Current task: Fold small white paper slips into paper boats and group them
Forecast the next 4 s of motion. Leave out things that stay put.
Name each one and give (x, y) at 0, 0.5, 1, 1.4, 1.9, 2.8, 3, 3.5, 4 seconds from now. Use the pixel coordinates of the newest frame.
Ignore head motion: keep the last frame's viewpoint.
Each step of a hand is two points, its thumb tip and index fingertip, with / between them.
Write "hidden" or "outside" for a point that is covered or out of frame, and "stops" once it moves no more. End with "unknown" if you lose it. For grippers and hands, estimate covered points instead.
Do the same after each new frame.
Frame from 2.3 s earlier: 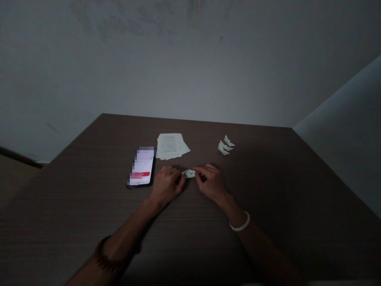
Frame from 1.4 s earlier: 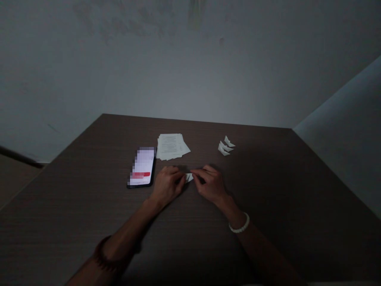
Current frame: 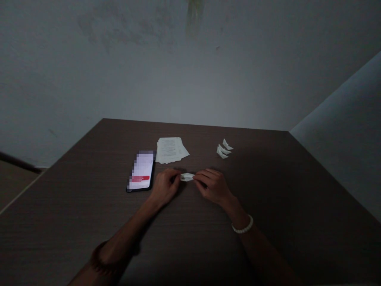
white paper boat: (187, 177) (211, 159) (219, 160) (219, 159) (220, 159) stops
left hand: (180, 175)/(184, 175) (180, 175)/(183, 172) (180, 176)/(184, 175) (181, 176)/(184, 176) (180, 176)/(183, 176) (177, 157)/(173, 152) (178, 157)/(172, 153) (176, 155)/(172, 153) (179, 155)/(173, 152)
right hand: (196, 181)/(192, 180) (220, 163)/(216, 162) (228, 162)/(225, 160) (226, 163)/(224, 161) (227, 162)/(225, 160) (207, 171)/(202, 170) (205, 172)/(200, 170) stops

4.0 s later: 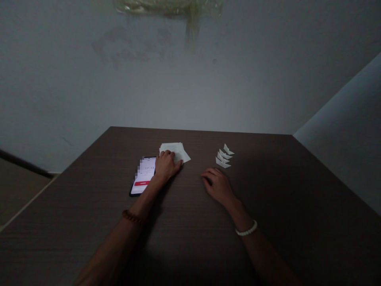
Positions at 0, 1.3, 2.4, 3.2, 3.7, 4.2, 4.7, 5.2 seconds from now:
white printed paper slip: hidden hidden (175, 159) (175, 159) (173, 155) (192, 177) (194, 184) (194, 186)
left hand: (181, 160)/(175, 158) (172, 159)/(175, 157) (175, 169)/(176, 162) (174, 167)/(175, 165) (172, 163)/(174, 165) (189, 192)/(192, 193) (189, 195)/(191, 189) (188, 192)/(189, 183)
right hand: (205, 178)/(200, 178) (205, 178)/(201, 178) (205, 178)/(200, 179) (205, 179)/(201, 179) (205, 178)/(200, 179) (207, 176)/(202, 174) (201, 182)/(198, 181) (204, 193)/(199, 182)

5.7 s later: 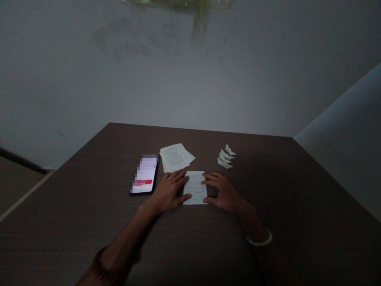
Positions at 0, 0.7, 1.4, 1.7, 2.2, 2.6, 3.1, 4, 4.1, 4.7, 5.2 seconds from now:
left hand: (190, 196)/(190, 178) (190, 197)/(190, 178) (190, 197)/(191, 174) (190, 197)/(192, 175) (190, 196)/(192, 176) (189, 196)/(191, 172) (190, 195)/(191, 169) (195, 199)/(198, 175) (194, 199)/(198, 178) (193, 199)/(198, 189) (193, 199)/(199, 192)
right hand: (206, 201)/(201, 183) (202, 192)/(201, 173) (203, 188)/(204, 168) (204, 187)/(203, 168) (204, 186)/(203, 169) (206, 183)/(206, 165) (207, 182)/(205, 179) (206, 181)/(204, 181) (207, 181)/(203, 181) (209, 182)/(204, 183) (203, 185)/(201, 183)

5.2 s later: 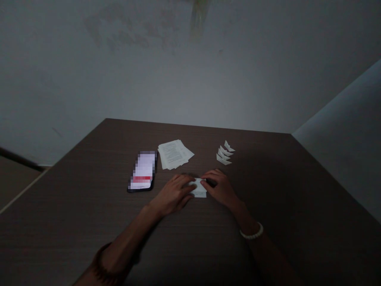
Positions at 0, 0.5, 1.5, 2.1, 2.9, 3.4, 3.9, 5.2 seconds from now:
white printed paper slip: (198, 188) (198, 188) (201, 172) (199, 174) (197, 178) stops
left hand: (192, 196)/(198, 188) (192, 195)/(199, 182) (186, 184)/(190, 178) (190, 189)/(191, 187) (186, 184)/(188, 183) (186, 185)/(186, 185) (186, 189)/(188, 184) (186, 189)/(189, 185)
right hand: (202, 181)/(200, 180) (203, 180)/(201, 180) (210, 172)/(213, 176) (208, 174)/(210, 177) (205, 189)/(197, 185) (203, 190)/(197, 186) stops

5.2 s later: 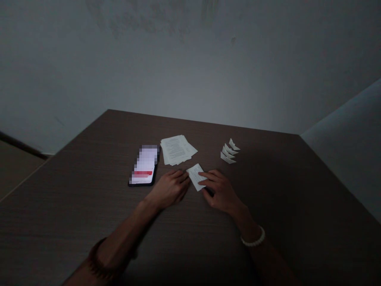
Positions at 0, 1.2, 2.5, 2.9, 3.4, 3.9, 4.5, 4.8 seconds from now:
white printed paper slip: (197, 177) (199, 184) stops
left hand: (187, 186)/(190, 182) (192, 192)/(194, 188) (194, 195)/(194, 183) (195, 196)/(194, 183) (195, 196)/(194, 182) (192, 191)/(195, 182) (196, 194)/(196, 181) (199, 198)/(197, 181)

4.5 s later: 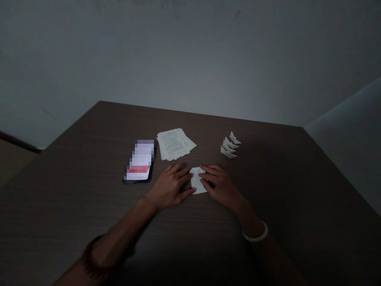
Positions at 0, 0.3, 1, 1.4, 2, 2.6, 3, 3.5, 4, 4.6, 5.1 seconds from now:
left hand: (195, 191)/(195, 177) (198, 195)/(196, 176) (195, 193)/(197, 175) (194, 193)/(197, 175) (190, 187)/(196, 175) (190, 186)/(195, 178) (189, 186)/(195, 181) (190, 185)/(192, 181) (189, 184)/(192, 182) (189, 185)/(192, 182) (193, 185)/(192, 182)
right hand: (202, 180)/(196, 176) (203, 179)/(196, 175) (208, 193)/(203, 179) (209, 193)/(205, 181) (209, 194)/(204, 183) (210, 195)/(204, 183) (208, 191)/(204, 182) (205, 185)/(201, 175) stops

